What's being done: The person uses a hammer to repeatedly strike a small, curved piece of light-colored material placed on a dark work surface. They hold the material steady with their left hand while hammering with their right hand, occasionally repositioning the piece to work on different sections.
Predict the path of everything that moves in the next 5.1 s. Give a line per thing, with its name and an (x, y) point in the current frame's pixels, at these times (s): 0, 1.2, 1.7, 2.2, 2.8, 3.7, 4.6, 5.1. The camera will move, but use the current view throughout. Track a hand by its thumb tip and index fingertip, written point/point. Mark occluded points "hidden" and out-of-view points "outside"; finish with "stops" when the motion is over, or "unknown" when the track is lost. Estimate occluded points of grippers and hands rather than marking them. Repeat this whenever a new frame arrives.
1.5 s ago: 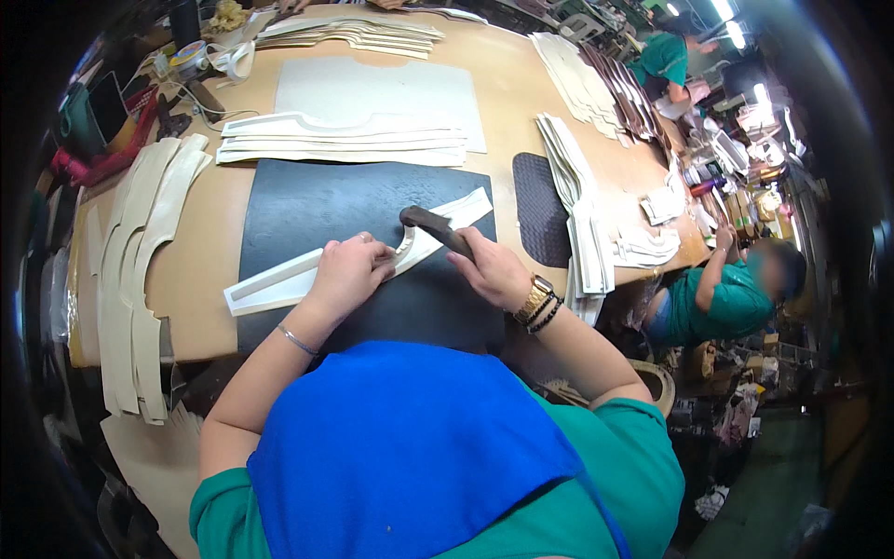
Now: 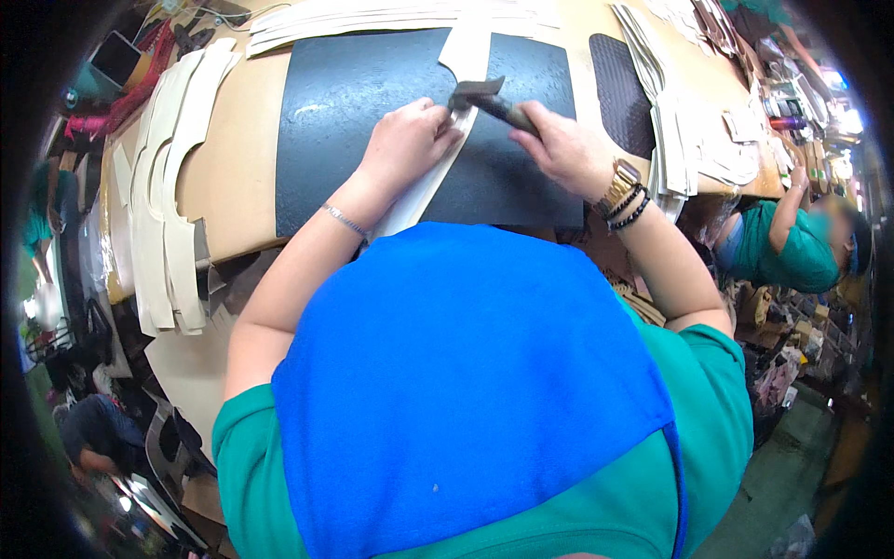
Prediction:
cobbler's hammer: (496, 106) (499, 99) (501, 94) (493, 110) (475, 115) (473, 97) (435, 122) (406, 139)
cream notched leather strip: (462, 120) (478, 112) (477, 111) (476, 122) (487, 98) (471, 115) (502, 85) (491, 95)
left hand: (457, 131)/(441, 130) (451, 126)/(445, 122) (438, 129)/(435, 121) (430, 133)/(433, 126) (424, 167)/(422, 151) (411, 127)/(413, 117) (370, 182)/(376, 160) (354, 200)/(351, 190)
right hand: (513, 135)/(522, 113) (513, 125)/(526, 114) (514, 128)/(524, 112) (512, 137)/(525, 126) (494, 139)/(506, 126) (488, 123)/(500, 111) (452, 147)/(464, 133) (428, 163)/(434, 141)

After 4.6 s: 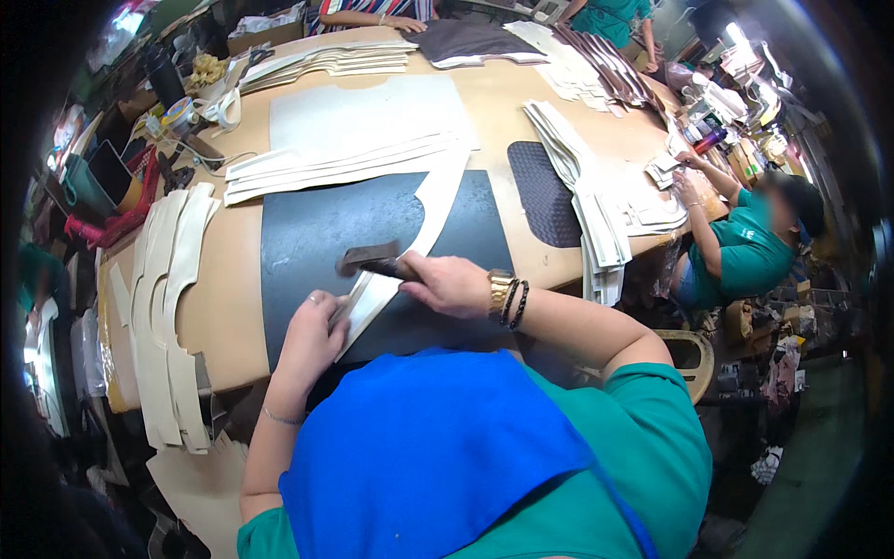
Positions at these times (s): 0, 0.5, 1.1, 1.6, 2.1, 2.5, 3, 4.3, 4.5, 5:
cobbler's hammer: (386, 266) (364, 284) (475, 232) (466, 233) (451, 235) (460, 231) (497, 225) (485, 204) (477, 211) (451, 222)
cream notched leather strip: (432, 226) (425, 237) (360, 281) (146, 305) (153, 285) (153, 285) hidden hidden hidden hidden
cream notched leather strip: hidden hidden hidden hidden (331, 164) (348, 137) (399, 286) (405, 282) (404, 281) (396, 287)
left hand: (341, 322)/(344, 302) (331, 338)/(327, 330) (352, 305)/(340, 277) (140, 315)/(130, 307) (333, 158)/(329, 152) (336, 139)/(332, 137) (429, 252)/(418, 227) (424, 236)/(431, 229) (417, 242)/(424, 229) (409, 249)/(405, 244)
right hand: (402, 286)/(411, 270) (385, 303)/(387, 282) (481, 259)/(472, 261) (474, 259)/(466, 262) (462, 263)/(466, 263) (467, 259)/(467, 263) (498, 249)/(512, 245) (486, 232)/(495, 226) (482, 233)/(489, 226) (463, 246)/(473, 239)

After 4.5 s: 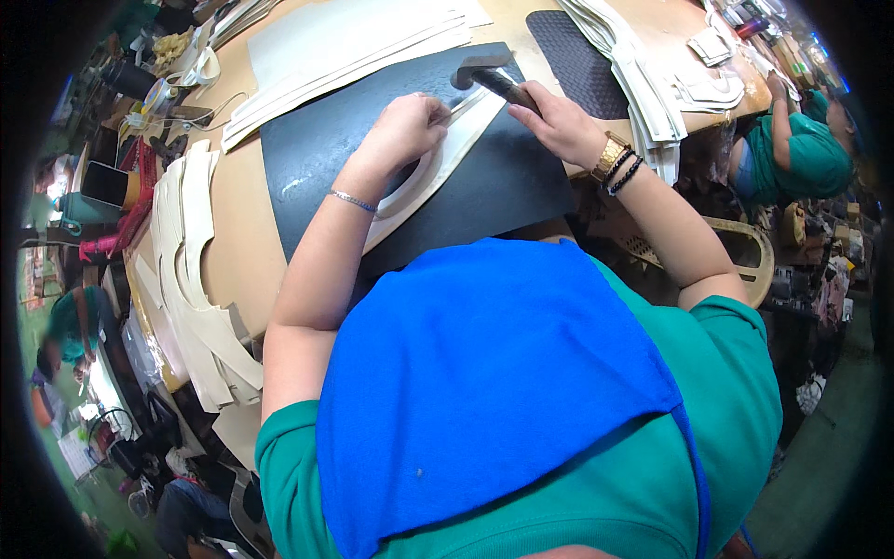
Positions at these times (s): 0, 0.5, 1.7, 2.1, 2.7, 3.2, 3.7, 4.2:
cobbler's hammer: (501, 85) (472, 101) (476, 124) (457, 117) (439, 122) (461, 115) (449, 118) (459, 119)
cream notched leather strip: (432, 175) (423, 182) (400, 161) (407, 155) (405, 167) (424, 164) (423, 169) (436, 155)
left hand: (439, 130)/(445, 115) (430, 139)/(425, 134) (411, 147)/(396, 140) (412, 150)/(402, 152) (404, 171)/(399, 164) (425, 162)/(417, 164) (416, 177)/(414, 166) (436, 169)/(422, 162)
right hand: (511, 108)/(519, 100) (490, 125)/(502, 116) (494, 150)/(507, 141) (474, 141)/(487, 127) (463, 142)/(472, 127) (484, 134)/(495, 122) (475, 141)/(481, 124) (484, 142)/(492, 125)

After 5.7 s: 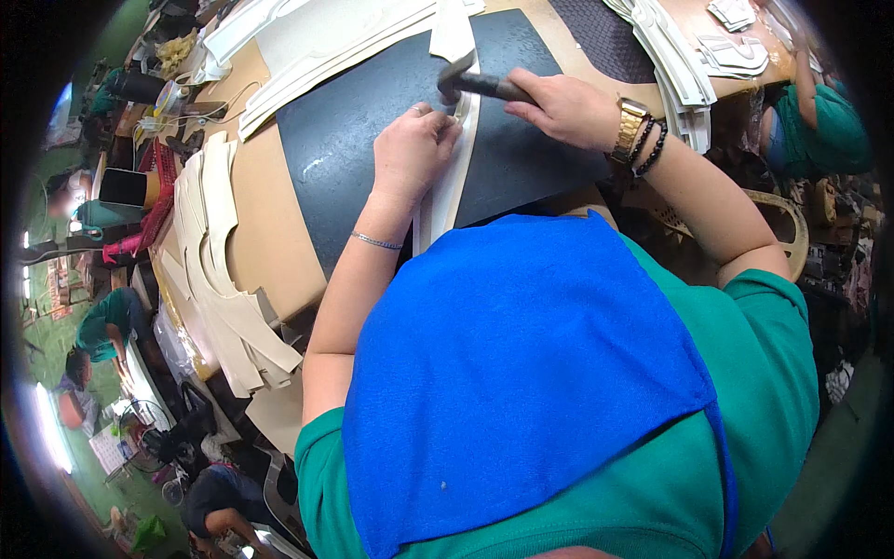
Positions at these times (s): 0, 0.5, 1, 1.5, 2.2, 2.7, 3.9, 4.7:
cobbler's hammer: (483, 85) (476, 79) (490, 102) (483, 106) (474, 111) (467, 109) (432, 119) (409, 167)
cream notched leather strip: (467, 116) (469, 112) (471, 118) (468, 125) (474, 95) (472, 90) (471, 90) (469, 107)
left hand: (456, 131)/(449, 125) (447, 139)/(442, 133) (447, 137)/(440, 134) (437, 147)/(429, 147) (437, 179)/(422, 165) (415, 156)/(402, 141) (406, 179)/(401, 160) (386, 229)/(380, 223)
right hand: (509, 105)/(515, 87) (506, 106)/(510, 86) (515, 122)/(524, 106) (512, 127)/(518, 110) (501, 126)/(506, 108) (496, 131)/(506, 113) (461, 134)/(459, 109) (440, 182)/(440, 160)

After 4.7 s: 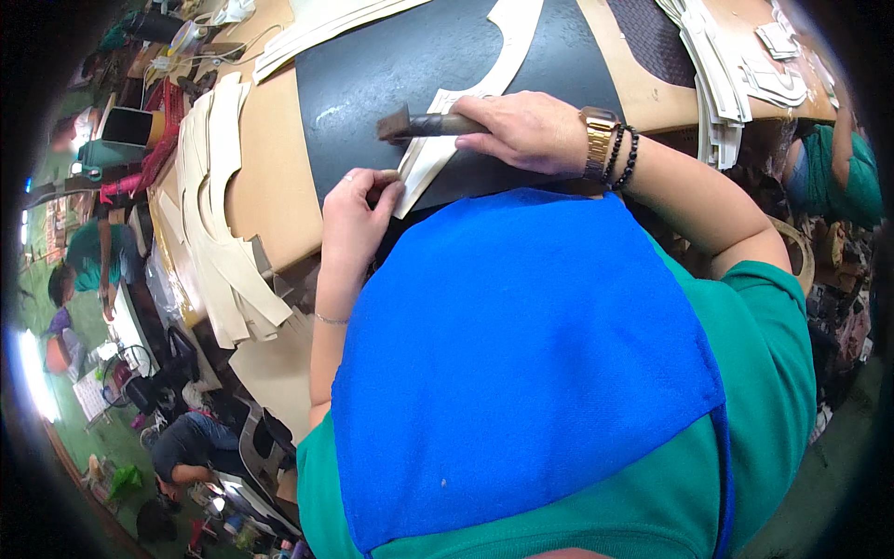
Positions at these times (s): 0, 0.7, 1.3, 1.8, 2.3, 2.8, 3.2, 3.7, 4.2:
cobbler's hammer: (430, 126) (563, 47) (543, 59) (535, 55) (537, 53) (554, 48) (603, 47) (591, 51) (560, 28)
cream notched leather strip: (501, 74) (411, 78) (222, 147) hidden hidden hidden hidden hidden hidden
cream notched leather strip: hidden hidden hidden (367, 3) outside (423, 60) (469, 123) (479, 116) (489, 111)
cream notched leather strip: hidden hidden hidden hidden hidden outside (421, 55) stops
left hand: (396, 187)/(390, 180) (382, 107)/(373, 104) (272, 95)/(256, 92) outside/(334, 1) (341, 11)/(331, 15) (379, 0)/outside (463, 136)/(438, 84) (528, 45)/(516, 33) (526, 49)/(520, 40)
right hand: (461, 145)/(464, 123) (577, 78)/(565, 79) (559, 85)/(564, 80) (552, 80)/(558, 82) (552, 80)/(557, 83) (563, 77)/(560, 78) (610, 79)/(620, 67) (597, 80)/(612, 75) (577, 53)/(589, 42)

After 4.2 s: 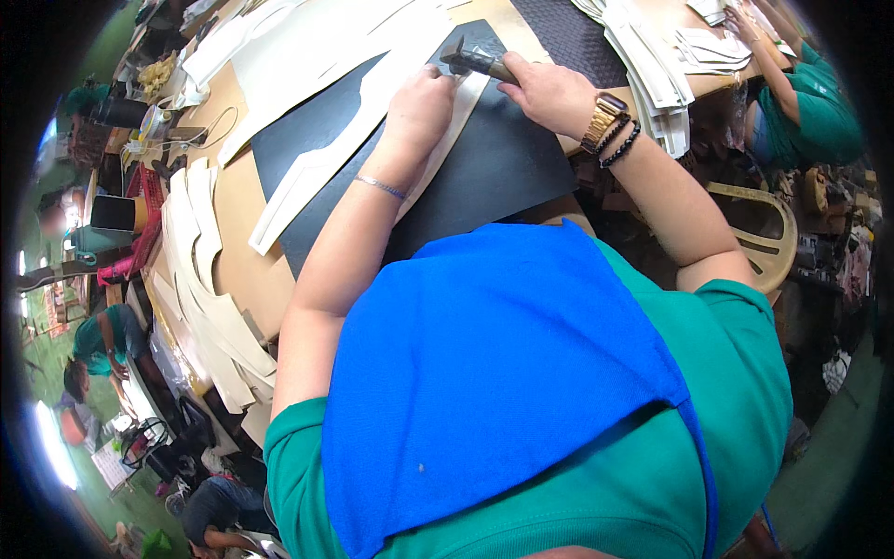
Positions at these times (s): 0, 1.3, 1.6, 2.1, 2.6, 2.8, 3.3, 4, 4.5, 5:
cobbler's hammer: (482, 64) (448, 106) (456, 111) (466, 117) (468, 116) (468, 115) (441, 109) (433, 113) (433, 120) (442, 118)
cream notched leather strip: (434, 159) (421, 179) (405, 174) (409, 169) (411, 170) (411, 170) (418, 161) (417, 166) (410, 176) (419, 175)
left hand: (456, 92)/(450, 84) (433, 170)/(417, 152) (414, 180)/(399, 155) (415, 152)/(402, 149) (414, 156)/(396, 149) (414, 153)/(403, 148) (418, 154)/(412, 151) (420, 163)/(406, 157) (406, 177)/(400, 165) (417, 179)/(407, 169)
right hand: (502, 85)/(514, 70) (469, 123)/(477, 106) (478, 133)/(492, 120) (484, 141)/(498, 128) (486, 139)/(498, 125) (486, 140)/(500, 126) (466, 130)/(475, 109) (464, 131)/(465, 108) (463, 139)/(468, 115) (473, 138)/(479, 115)

